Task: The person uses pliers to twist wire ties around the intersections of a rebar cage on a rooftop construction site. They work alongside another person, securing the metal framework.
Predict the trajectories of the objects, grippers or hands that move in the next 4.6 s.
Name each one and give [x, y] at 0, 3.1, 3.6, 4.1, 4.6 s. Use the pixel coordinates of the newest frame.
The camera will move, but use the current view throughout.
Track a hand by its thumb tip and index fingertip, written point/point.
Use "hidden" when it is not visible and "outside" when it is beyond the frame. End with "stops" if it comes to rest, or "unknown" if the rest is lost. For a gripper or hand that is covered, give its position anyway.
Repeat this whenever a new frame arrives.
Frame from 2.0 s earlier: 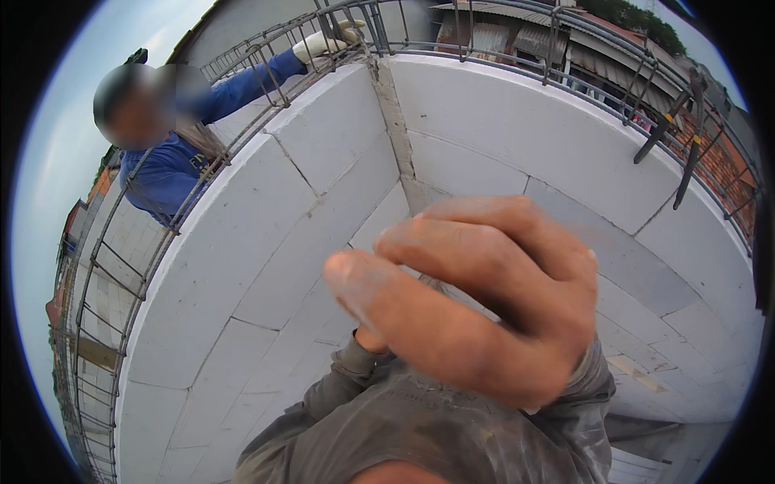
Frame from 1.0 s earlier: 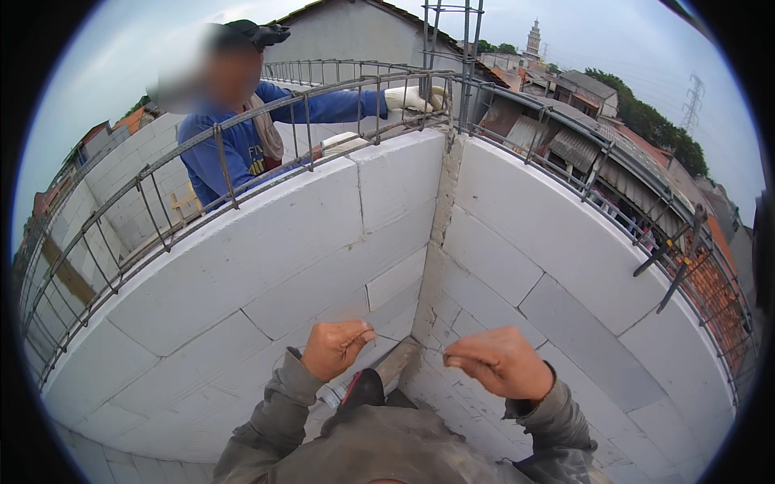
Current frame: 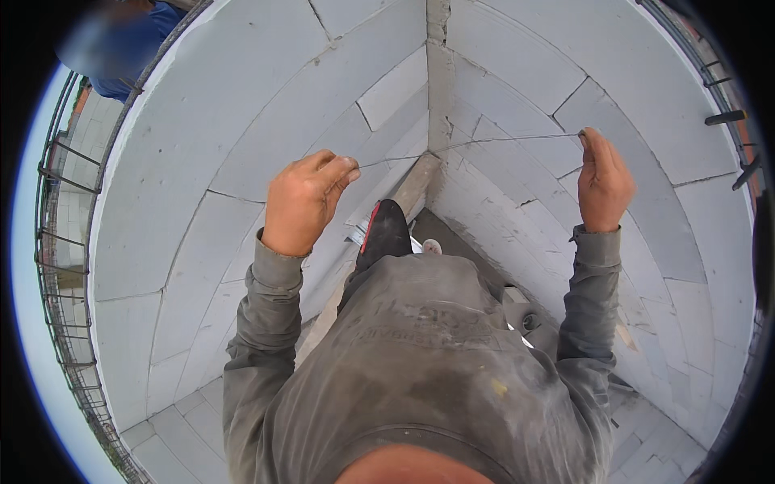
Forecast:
thin tie wire: [466, 144] hidden hidden [506, 28] hidden

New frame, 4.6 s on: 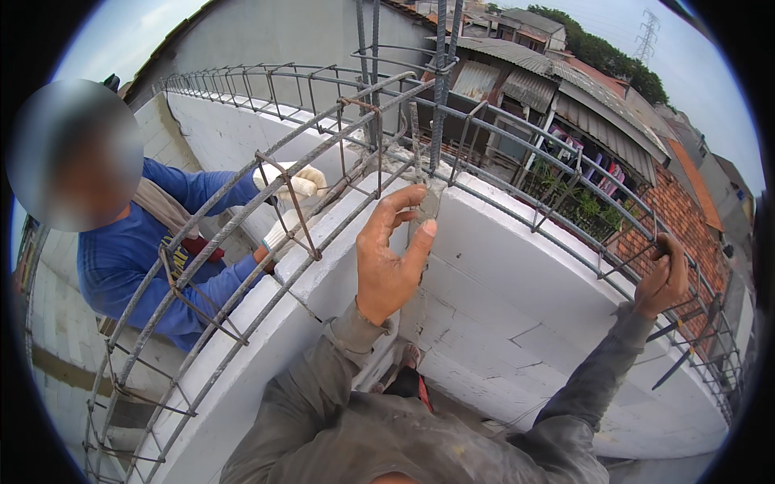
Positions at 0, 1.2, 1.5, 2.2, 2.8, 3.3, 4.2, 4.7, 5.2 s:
left hand: [428, 224]/[420, 194] [451, 99]/[458, 105] [461, 95]/[463, 99] [458, 97]/[460, 104] [451, 101]/[447, 97] [441, 119]/[436, 115] [432, 114]/[443, 113] [392, 110]/[414, 101] [406, 99]/[420, 93]
right hand: [666, 255]/[663, 235] [487, 154]/[492, 151] [480, 145]/[484, 141] [487, 139]/[492, 136] [484, 157]/[487, 152] [641, 200]/[644, 195] outside [465, 55]/[457, 55] [454, 63]/[446, 60]

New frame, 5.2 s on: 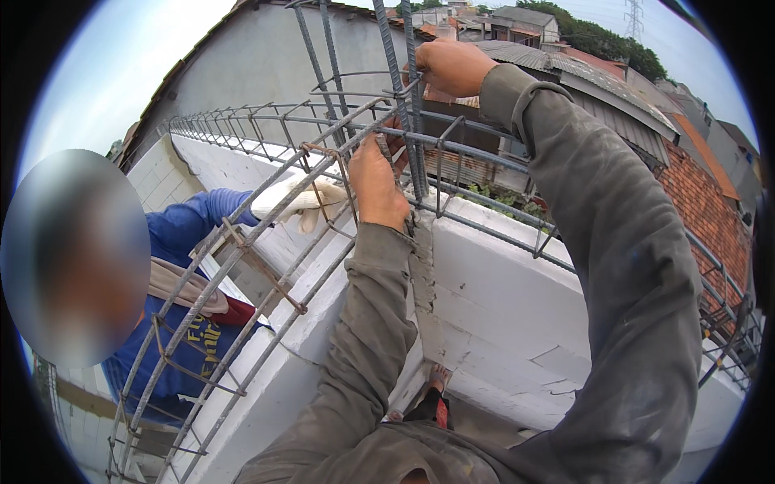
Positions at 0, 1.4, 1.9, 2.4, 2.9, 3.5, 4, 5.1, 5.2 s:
left hand: [377, 130]/[393, 120] [388, 131]/[397, 119] [388, 131]/[403, 120] [387, 132]/[394, 114] [398, 125]/[397, 124] [405, 121]/[406, 121] [407, 123]/[406, 120] [407, 115]/[405, 111] [408, 114]/[407, 110]
right hand: [424, 79]/[416, 78] [439, 64]/[428, 65] [422, 80]/[420, 75] [433, 99]/[419, 92] [425, 96]/[425, 90] [419, 88]/[418, 91] [416, 88]/[417, 93] [425, 86]/[413, 75] [428, 94]/[418, 84]

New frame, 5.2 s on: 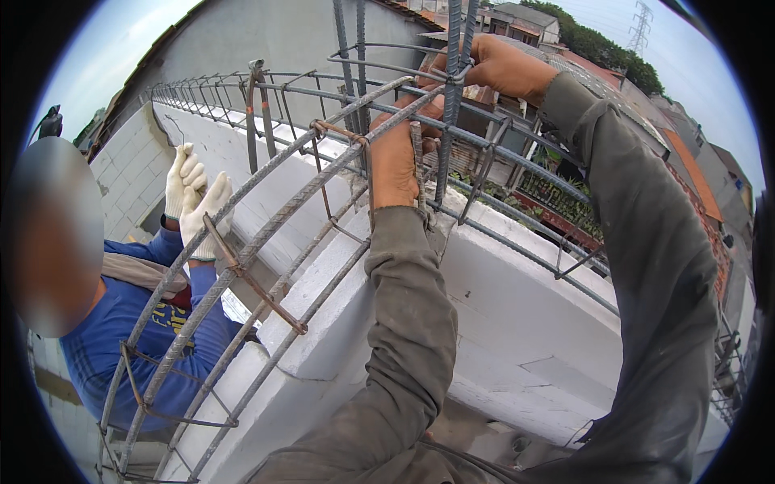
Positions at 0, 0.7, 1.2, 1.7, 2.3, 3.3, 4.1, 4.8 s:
thin tie wire: hidden hidden hidden [442, 84] [455, 92] stops
left hand: [433, 102]/[429, 97] [429, 99]/[434, 106] [438, 100]/[449, 101] [426, 109]/[428, 112] [432, 110]/[435, 108] [436, 105]/[440, 106] [428, 110]/[433, 104] [434, 109]/[438, 107]
right hand: [451, 82]/[439, 69] [453, 91]/[446, 76] [475, 77]/[469, 53] [467, 81]/[458, 81] [469, 92]/[453, 81] [452, 74]/[449, 73] [477, 83]/[477, 84] [450, 70]/[459, 81]

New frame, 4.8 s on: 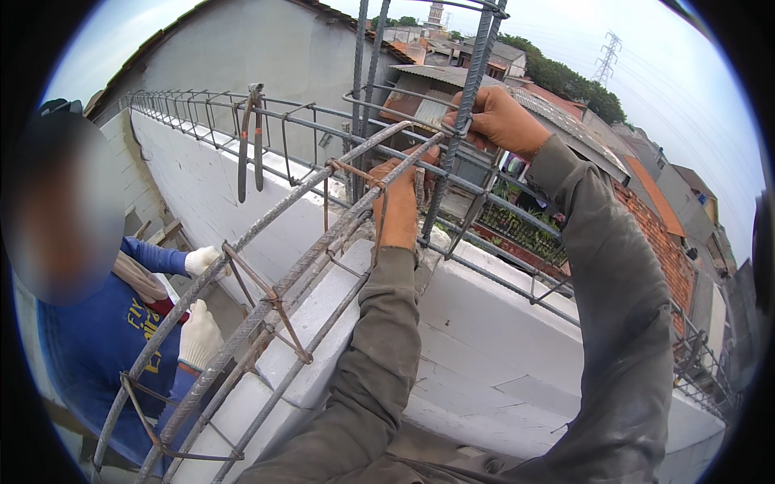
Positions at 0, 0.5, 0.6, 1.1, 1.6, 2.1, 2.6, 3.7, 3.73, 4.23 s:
pliers with black and yellow handles: [689, 357] [689, 357] [689, 357] [689, 357] [689, 357] [689, 357] [736, 347] [518, 136] [517, 131] [515, 110]
thin tie wire: [451, 133] [450, 129] [450, 131] [448, 127] [447, 125] [432, 125] [432, 125] [469, 144] [469, 138] [469, 125]
left hand: [433, 153]/[435, 150] [422, 151]/[426, 147] [416, 153]/[425, 146] [414, 156]/[420, 146] [414, 152]/[418, 145] [409, 152]/[415, 148] [405, 145]/[407, 143] [438, 155]/[439, 150] stops
right hand: [450, 117]/[456, 128] [456, 123]/[453, 118] [461, 128]/[453, 113] [458, 125]/[458, 115] [468, 124]/[470, 110] [680, 396]/[685, 401] [715, 361]/[710, 358] [556, 133]/[556, 128] [552, 128]/[551, 123] [544, 112]/[529, 91]

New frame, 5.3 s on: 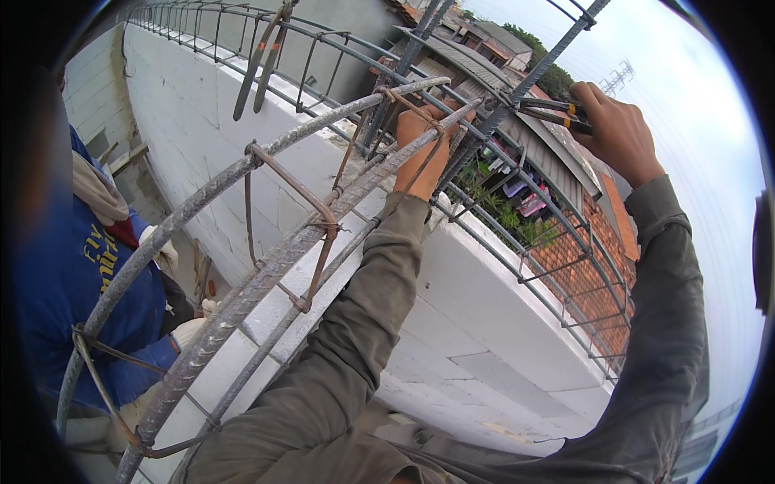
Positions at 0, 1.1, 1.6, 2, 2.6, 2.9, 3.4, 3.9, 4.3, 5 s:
right hand: [574, 125]/[580, 103] [570, 131]/[562, 104] [572, 130]/[566, 97] [558, 144]/[560, 114] [567, 130]/[576, 117] [548, 136]/[560, 117] [572, 138]/[572, 100] [563, 134]/[578, 128] [544, 136]/[562, 129] [565, 146]/[570, 113]

